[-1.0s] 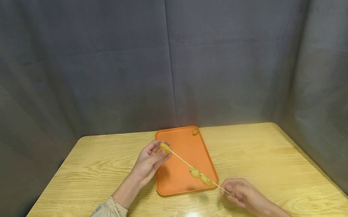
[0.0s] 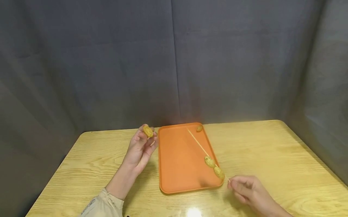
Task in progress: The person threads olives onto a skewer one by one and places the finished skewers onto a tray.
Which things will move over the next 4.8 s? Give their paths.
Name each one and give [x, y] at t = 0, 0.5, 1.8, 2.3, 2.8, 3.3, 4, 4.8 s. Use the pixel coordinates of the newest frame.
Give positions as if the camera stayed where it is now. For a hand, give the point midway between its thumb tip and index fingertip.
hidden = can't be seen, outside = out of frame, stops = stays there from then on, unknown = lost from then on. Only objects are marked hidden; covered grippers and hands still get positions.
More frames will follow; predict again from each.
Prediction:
wooden skewer with olives: [209, 158] [197, 169] [195, 174] [196, 174] [198, 173] [197, 175] [199, 176] [200, 173]
green olive: [148, 131] [163, 139] [169, 144] [171, 147] [173, 147] [173, 148] [175, 149] [175, 147]
left hand: [148, 128] [163, 134] [169, 140] [172, 144] [173, 146] [173, 146] [174, 148] [176, 144]
right hand: [227, 182] [222, 191] stops

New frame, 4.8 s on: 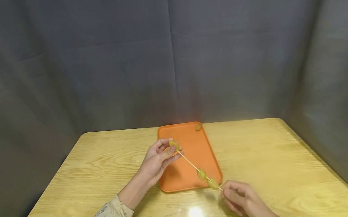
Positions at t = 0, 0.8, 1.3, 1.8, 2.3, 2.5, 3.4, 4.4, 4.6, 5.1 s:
green olive: [175, 145] [177, 145] [177, 146] [179, 146] [179, 146] [179, 146] [180, 149] [189, 158] [190, 161] [192, 158]
left hand: [175, 143] [181, 141] [182, 142] [184, 143] [184, 142] [184, 142] [185, 145] [194, 155] [195, 157] [193, 153]

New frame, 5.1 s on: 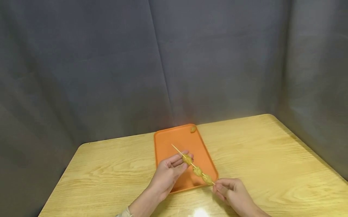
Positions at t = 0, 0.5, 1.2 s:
wooden skewer with olives: [195, 167] [197, 163] [220, 141]
green olive: [187, 159] [190, 155] [215, 133]
left hand: [188, 154] [180, 151] [184, 135]
right hand: [212, 184] [213, 182] [230, 167]

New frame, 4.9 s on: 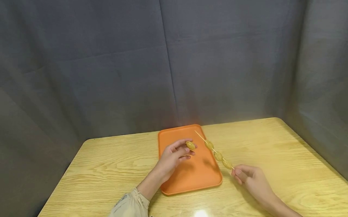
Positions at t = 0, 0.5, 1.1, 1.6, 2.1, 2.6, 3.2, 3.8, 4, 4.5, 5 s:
wooden skewer with olives: [216, 153] [206, 161] stops
green olive: [209, 145] [199, 157] stops
green olive: [191, 145] [183, 140] [181, 137] [181, 136] [182, 138] [184, 139] [187, 142] [188, 143] [190, 144] [190, 144] [193, 148]
left hand: [191, 142] [183, 135] [182, 133] [182, 133] [184, 136] [187, 137] [190, 140] [191, 141] [192, 142] [192, 142] [195, 146]
right hand: [230, 170] [225, 175] stops

